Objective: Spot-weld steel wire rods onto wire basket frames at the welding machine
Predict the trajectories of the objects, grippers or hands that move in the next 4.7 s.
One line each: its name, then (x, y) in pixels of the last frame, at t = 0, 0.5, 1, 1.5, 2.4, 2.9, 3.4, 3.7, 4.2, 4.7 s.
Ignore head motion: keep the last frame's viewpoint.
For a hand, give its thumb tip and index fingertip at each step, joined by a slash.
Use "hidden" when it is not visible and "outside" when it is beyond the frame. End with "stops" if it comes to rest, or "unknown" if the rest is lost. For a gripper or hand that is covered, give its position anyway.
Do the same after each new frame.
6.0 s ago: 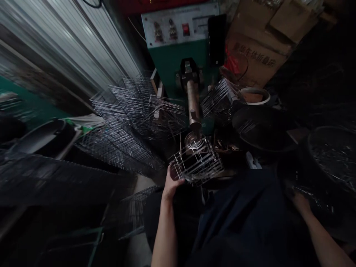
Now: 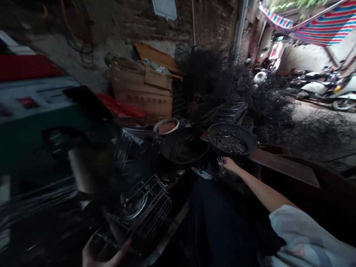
steel wire basket frame: (135, 215) (133, 218) (130, 228) (126, 224) (114, 220) (126, 232) (141, 247) (147, 225) (138, 216) (133, 219)
bunch of short steel rods: (221, 161) (147, 205) (142, 220) (135, 215) (152, 212) (162, 209) (142, 257) hidden hidden hidden
left hand: (129, 238)/(101, 228) (131, 248)/(100, 238) (129, 261)/(95, 255) (128, 252)/(96, 247) (113, 244)/(81, 236) unknown
right hand: (217, 162)/(219, 164) (145, 215)/(145, 216) (146, 226)/(136, 233) (139, 221)/(133, 224) (132, 202)/(131, 205) (153, 216)/(161, 211) (141, 265)/outside (153, 234)/(150, 234) (148, 221)/(138, 227) (142, 218)/(133, 223)

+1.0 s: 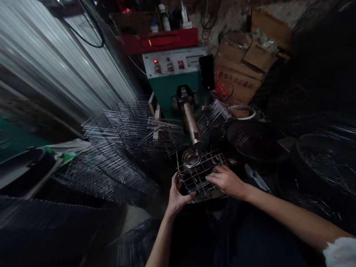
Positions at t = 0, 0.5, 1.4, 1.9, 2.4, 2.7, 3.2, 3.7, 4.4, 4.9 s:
steel wire basket frame: (201, 173) (200, 168) (194, 160) (200, 173) (208, 191) (212, 181) (209, 170) (206, 169) (198, 161) (195, 160)
bunch of short steel rods: (211, 174) (209, 168) (224, 175) (234, 179) (216, 199) hidden hidden hidden hidden (229, 163)
left hand: (195, 191)/(179, 172) (196, 186)/(180, 168) (188, 174)/(174, 156) unknown
right hand: (213, 181)/(205, 179) (210, 173)/(206, 172) (211, 157)/(208, 159) (227, 179)/(230, 180) (215, 203)/(213, 205) (214, 189)/(211, 188) (215, 178)/(208, 177) (211, 173)/(205, 171) (204, 158)/(205, 157) (226, 166)/(225, 159)

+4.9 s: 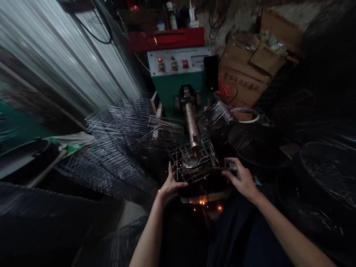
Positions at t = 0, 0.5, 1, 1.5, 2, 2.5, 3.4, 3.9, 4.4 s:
steel wire basket frame: (194, 161) (201, 186) (205, 181) (204, 176) (203, 173) (199, 168) (198, 163) (197, 161) (207, 185)
bunch of short steel rods: (227, 168) (217, 201) (209, 182) hidden hidden hidden hidden hidden hidden
left hand: (186, 180)/(171, 161) (194, 204)/(183, 173) (201, 192)/(193, 165) (201, 186)/(197, 166) (200, 183)/(197, 164) (199, 171)/(194, 157) (196, 164)/(187, 142) (188, 184)/(173, 161) (189, 206)/(181, 177)
right hand: (224, 170)/(223, 163) (222, 207)/(213, 202) (212, 191)/(203, 184) (211, 182)/(203, 180) (210, 179)/(202, 176) (205, 168)/(204, 166) (264, 181)/(263, 180) unknown

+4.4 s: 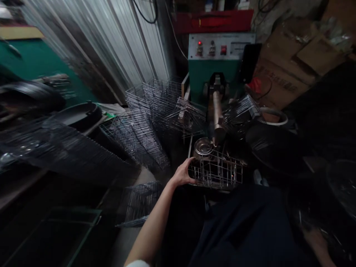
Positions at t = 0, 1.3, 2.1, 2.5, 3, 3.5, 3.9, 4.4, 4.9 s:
steel wire basket frame: (217, 170) (220, 171) (215, 159) (213, 156) (212, 149) stops
left hand: (197, 182)/(195, 157) (215, 176)/(212, 153) (214, 164)/(210, 143) (213, 158)/(208, 138) (211, 149)/(206, 130) (209, 148)/(204, 128) (209, 147)/(204, 129) (210, 147)/(205, 129) (194, 131)/(191, 124)
right hand: (299, 217)/(303, 224) (225, 176)/(218, 170) (225, 164)/(216, 160) (220, 157)/(219, 152) (219, 150)/(222, 146) (243, 172)/(241, 170) (245, 176)/(243, 175) (243, 175)/(242, 175) (248, 173)/(247, 173)

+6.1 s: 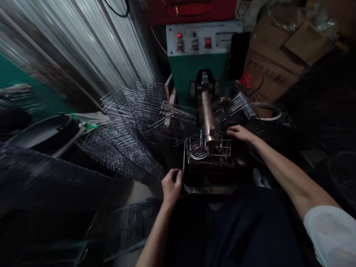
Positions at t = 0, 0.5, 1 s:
steel wire basket frame: (209, 154) (207, 158) (194, 188)
small wire mesh panel: hidden (225, 128) (225, 149)
left hand: (179, 172)/(180, 172) (221, 167)/(207, 158) (202, 206)/(189, 191)
right hand: (224, 135)/(226, 138) (229, 133)/(233, 137) (236, 140)/(235, 145)

